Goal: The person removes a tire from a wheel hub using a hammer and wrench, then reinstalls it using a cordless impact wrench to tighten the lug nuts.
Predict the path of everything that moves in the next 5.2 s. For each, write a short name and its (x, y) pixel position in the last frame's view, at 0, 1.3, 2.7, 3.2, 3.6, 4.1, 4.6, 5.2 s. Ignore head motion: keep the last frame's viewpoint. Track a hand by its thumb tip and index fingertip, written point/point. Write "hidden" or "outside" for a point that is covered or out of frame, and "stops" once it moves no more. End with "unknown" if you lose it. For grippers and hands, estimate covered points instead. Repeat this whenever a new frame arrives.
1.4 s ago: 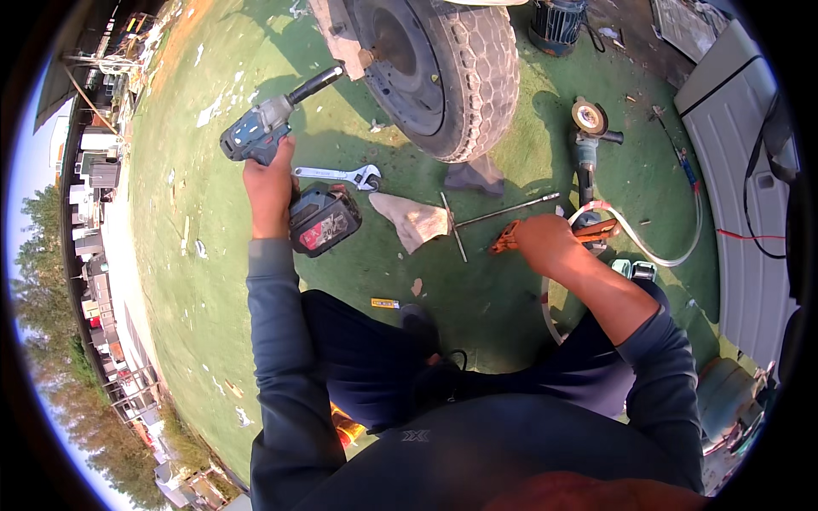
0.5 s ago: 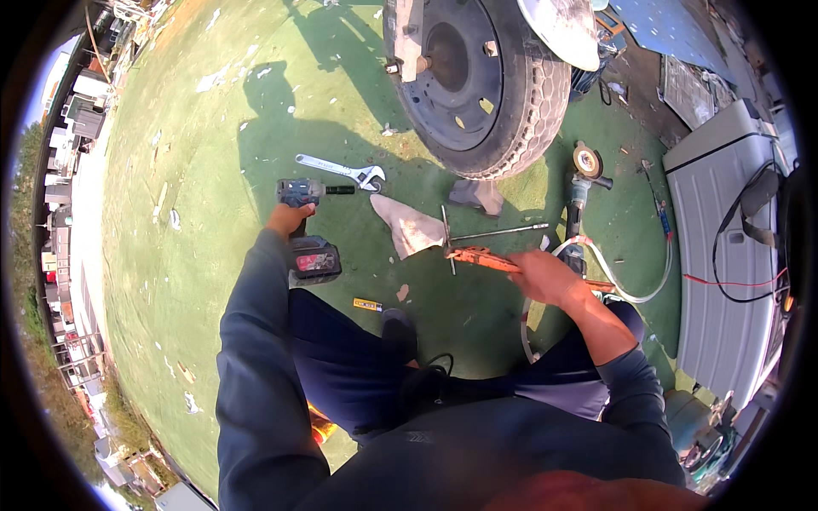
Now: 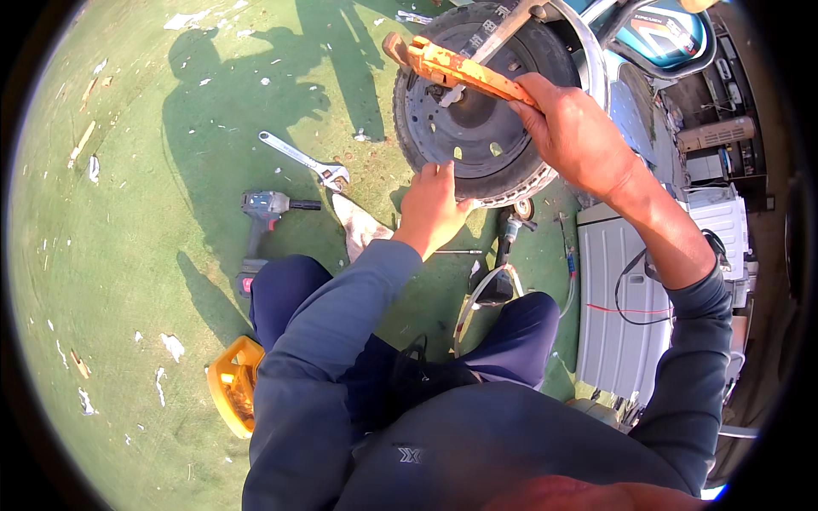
orange pipe wrench: (483, 78) hidden (455, 285) (463, 310) (441, 313) (441, 309) (501, 146) (435, 60)
wheel with tire and fender: (483, 109) (484, 116) (492, 123) (461, 106) (459, 102) (468, 100) (497, 104) (487, 109)
left hand: (472, 202)/(449, 168) (518, 209)/(502, 178) (484, 209)/(481, 154) (418, 205)/(420, 156) (416, 196)/(407, 143) (435, 200)/(418, 141) (512, 196)/(504, 155) (524, 205)/(520, 151)
right hand: (518, 107)/(529, 100) (453, 94)/(462, 85) (472, 300)/(475, 286) (478, 325)/(480, 314) (457, 329)/(463, 319) (457, 325)/(461, 315) (541, 204)/(545, 192) (466, 67)/(489, 60)

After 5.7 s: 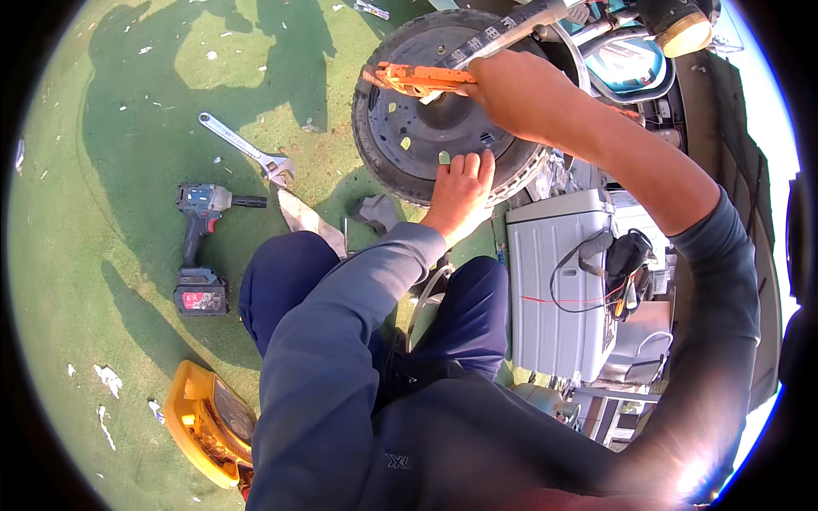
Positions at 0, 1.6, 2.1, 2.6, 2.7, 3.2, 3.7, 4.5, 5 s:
orange pipe wrench: (441, 80) (417, 55) (420, 79) (422, 105) (420, 107) (489, 292) (395, 281) (354, 309) (348, 309)
wheel with tire and fender: (454, 109) (447, 109) (454, 122) (442, 131) (443, 142) (461, 121) (408, 88) (414, 91) (425, 98)
left hand: (482, 200)/(487, 153) (482, 203)/(483, 145) (487, 201)/(487, 147) (484, 201)/(483, 147) (485, 207)/(487, 154) (458, 207)/(459, 137) (376, 161)/(345, 81) (398, 143)/(358, 81) (411, 150)/(382, 84)
right hand: (470, 81)/(486, 75) (454, 36)/(467, 40) (441, 38)/(465, 35) outside (469, 96)/(484, 96) (509, 306)/(521, 302) (383, 301)/(394, 297) (354, 338)/(354, 326) (347, 336)/(350, 333)

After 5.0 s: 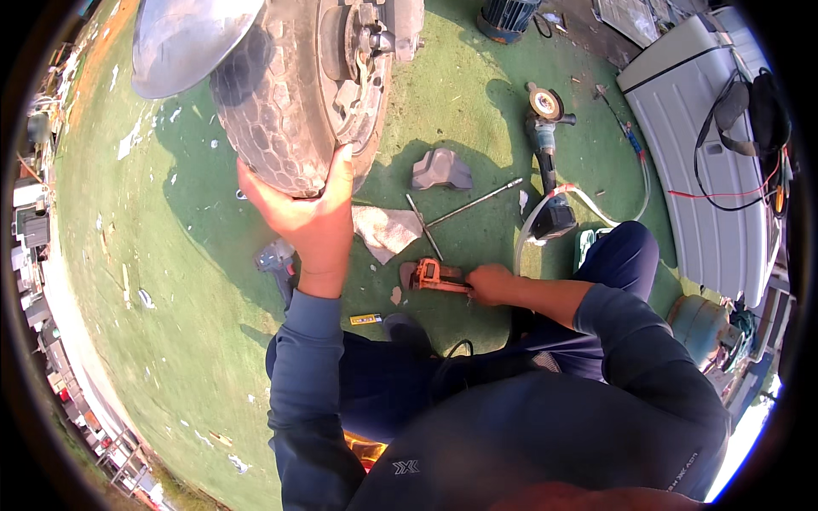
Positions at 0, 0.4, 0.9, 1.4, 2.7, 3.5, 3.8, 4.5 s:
orange pipe wrench: (450, 280) (444, 279) (417, 273) (447, 288) stops
silver adjustable wrench: (242, 194) (242, 194) (242, 194) hidden (520, 127) (511, 143) (508, 148) (461, 124)
wheel with tire and fender: (304, 87) (293, 111) (289, 164) (286, 89) (329, 56) (320, 53) stops
left hand: (342, 147)/(243, 138) (331, 141)/(253, 137) (302, 140)/(245, 119) (330, 148)/(254, 120) (384, 147)/(267, 119) (363, 142)/(264, 115) (374, 142)/(268, 115) (376, 135)/(273, 107)
right hand: (471, 296)/(477, 290) (465, 299)/(473, 291) (429, 288)/(431, 281) (302, 195)/(301, 177) (467, 83)/(467, 104) (450, 80)/(456, 101) (445, 77)/(457, 102) (433, 70)/(442, 72)

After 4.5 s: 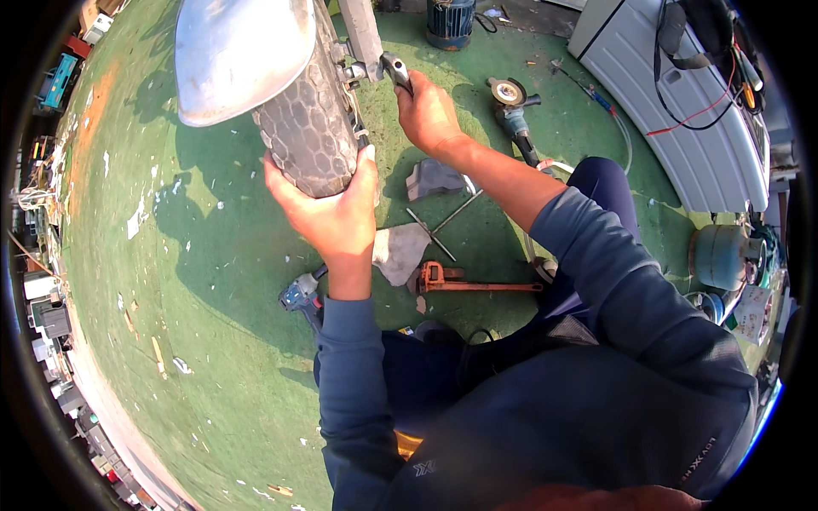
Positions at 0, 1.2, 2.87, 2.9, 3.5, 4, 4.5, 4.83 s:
silver adjustable wrench: (428, 121) (418, 120) (415, 115) (416, 115) (416, 116) (410, 116) (410, 100) (408, 103)
wheel with tire and fender: (300, 96) (304, 103) (303, 114) (302, 114) (302, 114) (308, 103) (309, 102) (309, 96)
left hand: (363, 150)/(273, 147) (369, 144)/(276, 142) (374, 151)/(276, 152) (377, 152)/(276, 154) (371, 152)/(275, 151) (373, 137)/(275, 134) stops
right hand: (398, 89)/(407, 90) (392, 91)/(409, 88) (432, 151)/(430, 183) (432, 151)/(430, 183) (431, 153)/(431, 190) (396, 96)/(404, 89) (395, 83)/(406, 83) (392, 89)/(404, 89)

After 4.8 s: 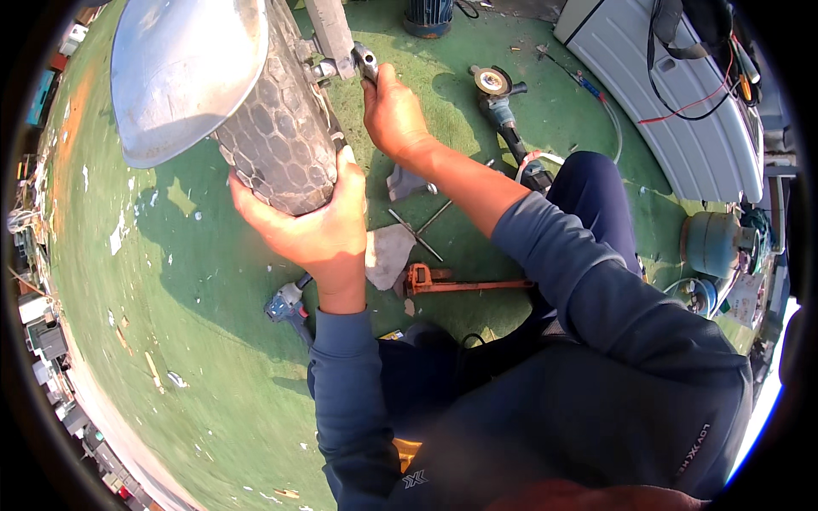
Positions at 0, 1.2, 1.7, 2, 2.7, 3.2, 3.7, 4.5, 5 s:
wheel with tire and fender: (268, 109) (269, 108) (262, 116) (272, 127) (262, 120) (267, 118) (273, 116) (281, 117) (268, 125)
left hand: (343, 154)/(237, 163) (350, 143)/(240, 147) (332, 149)/(235, 137) (336, 155)/(238, 147) (337, 150)/(232, 151) unknown
right hand: (366, 85)/(379, 85) (364, 121)/(375, 138) (373, 118)/(381, 133) (382, 125)/(384, 136) (375, 144)/(389, 159) (376, 148)/(396, 160) (391, 168)/(397, 167) stops

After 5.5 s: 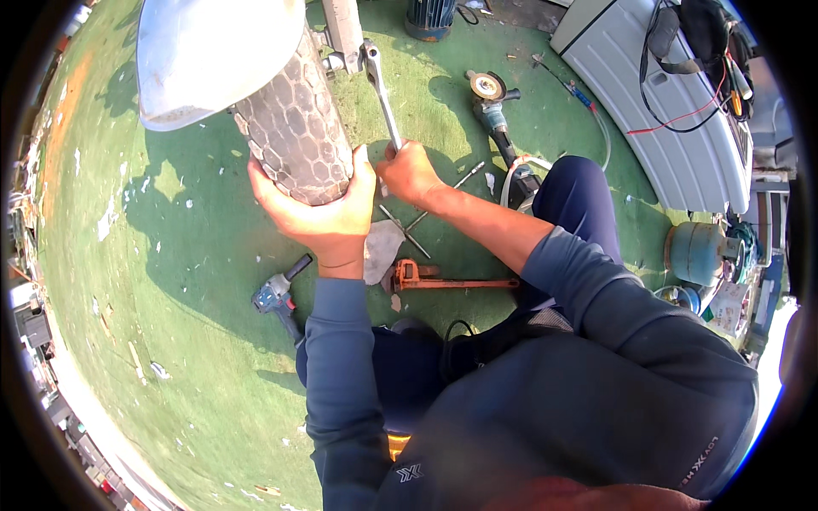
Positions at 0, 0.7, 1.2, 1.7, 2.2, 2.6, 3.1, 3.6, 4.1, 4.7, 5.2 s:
cordless impact wrench: (277, 300) (277, 300) (277, 300) (277, 300) (277, 300) (277, 300) (277, 300) (277, 300) (292, 314) (332, 309) (387, 287)
silver adjustable wrench: (386, 105) (389, 101) (394, 105) (478, 94) (442, 252) (439, 232) (439, 235) stops
wheel with tire and fender: (284, 102) (278, 93) (270, 103) (294, 81) (312, 72) (278, 75) (262, 83) (267, 160) stops
left hand: (363, 152)/(250, 155) (351, 142)/(242, 135) (347, 148)/(241, 146) (360, 122)/(251, 112) (257, 172)/(190, 163) (191, 193)/(169, 178) (183, 185)/(161, 179) (183, 166)/(172, 155) (276, 300)/(249, 278) (325, 316)/(319, 293) (371, 293)/(366, 272)
right hand: (380, 168)/(387, 166) (391, 157)/(395, 155) (392, 168)/(398, 164) (471, 160)/(480, 162) (464, 259)/(466, 252) (467, 247)/(468, 235) (459, 264)/(462, 252) (455, 280)/(457, 266) (451, 291)/(452, 278) (395, 290)/(382, 260) (384, 299)/(397, 287)

